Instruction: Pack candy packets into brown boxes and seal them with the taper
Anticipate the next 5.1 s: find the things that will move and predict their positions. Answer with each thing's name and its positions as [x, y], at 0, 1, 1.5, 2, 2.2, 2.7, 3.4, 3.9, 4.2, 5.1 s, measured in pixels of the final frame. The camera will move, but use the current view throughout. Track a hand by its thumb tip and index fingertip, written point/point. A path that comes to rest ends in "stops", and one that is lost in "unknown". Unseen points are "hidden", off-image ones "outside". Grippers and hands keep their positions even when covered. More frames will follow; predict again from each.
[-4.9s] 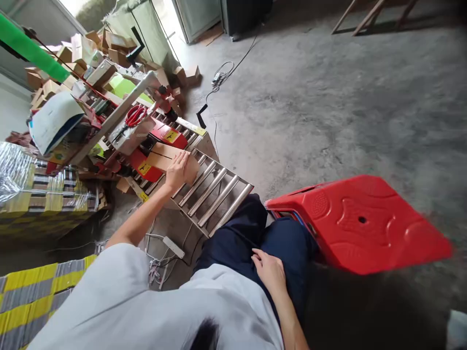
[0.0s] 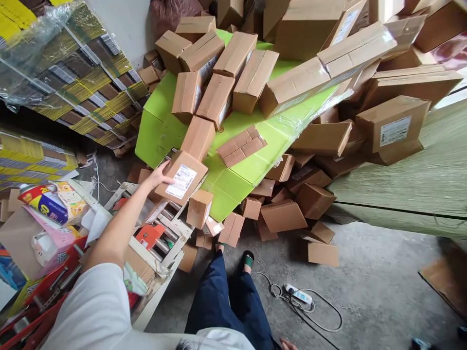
brown cardboard box with white label: [180, 179] [216, 222] outside outside outside outside hidden hidden outside outside
small pink candy packet: hidden [227, 211] outside hidden outside outside outside outside outside outside
left hand: [175, 181]/[170, 164] [182, 206]/[198, 213] outside/[252, 346] outside outside outside unknown

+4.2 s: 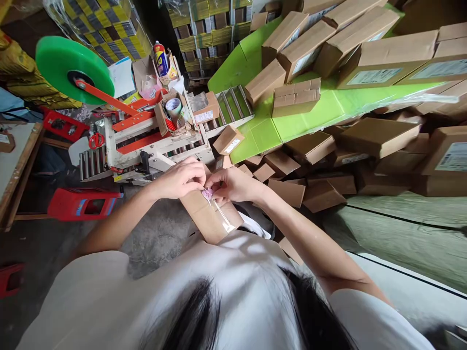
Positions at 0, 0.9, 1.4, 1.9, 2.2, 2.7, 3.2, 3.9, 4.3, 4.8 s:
brown cardboard box with white label: [210, 208] [209, 206] [208, 204] [209, 204] [210, 206] [209, 211] [208, 204] [204, 203] [199, 198] [196, 197]
small pink candy packet: [208, 194] [203, 192] [231, 189] [224, 173] [207, 190] [203, 195] hidden hidden hidden hidden
left hand: [202, 184]/[198, 189] [199, 185]/[195, 190] [200, 189]/[193, 194] [203, 185]/[193, 187] [204, 186]/[195, 189] [202, 190]/[193, 194] [206, 187]/[196, 190] [200, 183]/[192, 186] [192, 178]/[189, 181] [192, 179]/[186, 170]
right hand: [214, 195]/[207, 197] [205, 192]/[202, 194] [221, 177]/[221, 183] [228, 165]/[226, 166] [208, 181]/[210, 181] [207, 196]/[203, 197] [209, 197]/[199, 191] [219, 201]/[211, 183] [195, 208]/[207, 187] [195, 198]/[207, 187]

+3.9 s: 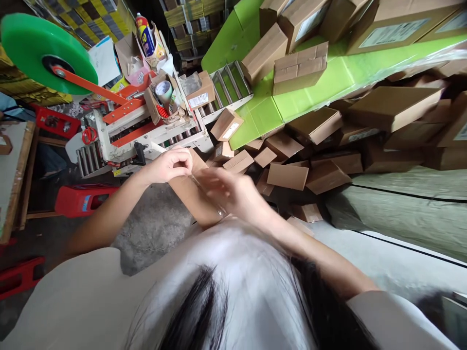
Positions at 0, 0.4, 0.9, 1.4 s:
brown cardboard box with white label: [198, 192] [195, 186] stops
left hand: [193, 171]/[185, 174] [186, 167]/[183, 170] [186, 168]/[180, 158] [186, 157]/[178, 150]
right hand: [213, 188]/[204, 169] [191, 197]/[203, 175] [190, 187]/[202, 175] [191, 164]/[199, 168]

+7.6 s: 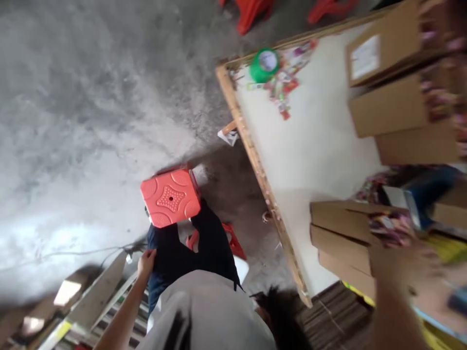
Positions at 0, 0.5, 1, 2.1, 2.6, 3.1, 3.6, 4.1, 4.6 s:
brown box of candy packets: [358, 228] [358, 228] [348, 216] [301, 248] [212, 311] outside outside [166, 326] [165, 338]
left hand: [155, 250]/[157, 253] [172, 245]/[173, 244] [178, 255]/[176, 250] [262, 246]/[271, 249] unknown

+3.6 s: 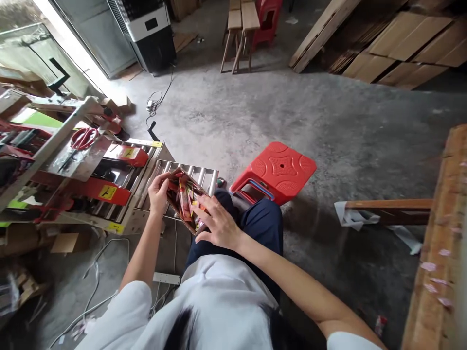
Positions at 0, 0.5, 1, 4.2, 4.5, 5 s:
brown box of candy packets: [187, 199] [193, 200] [196, 195] hidden hidden hidden
brown box of candy packets: hidden hidden hidden [229, 216] [197, 192] [201, 193]
left hand: [170, 179]/[170, 173] [184, 183]/[176, 190] [185, 174]/[184, 175] unknown
right hand: [191, 236]/[189, 210] [187, 209]/[185, 193] [209, 195]/[203, 180] [232, 229]/[229, 235] [206, 217]/[204, 195] [186, 225]/[186, 202]

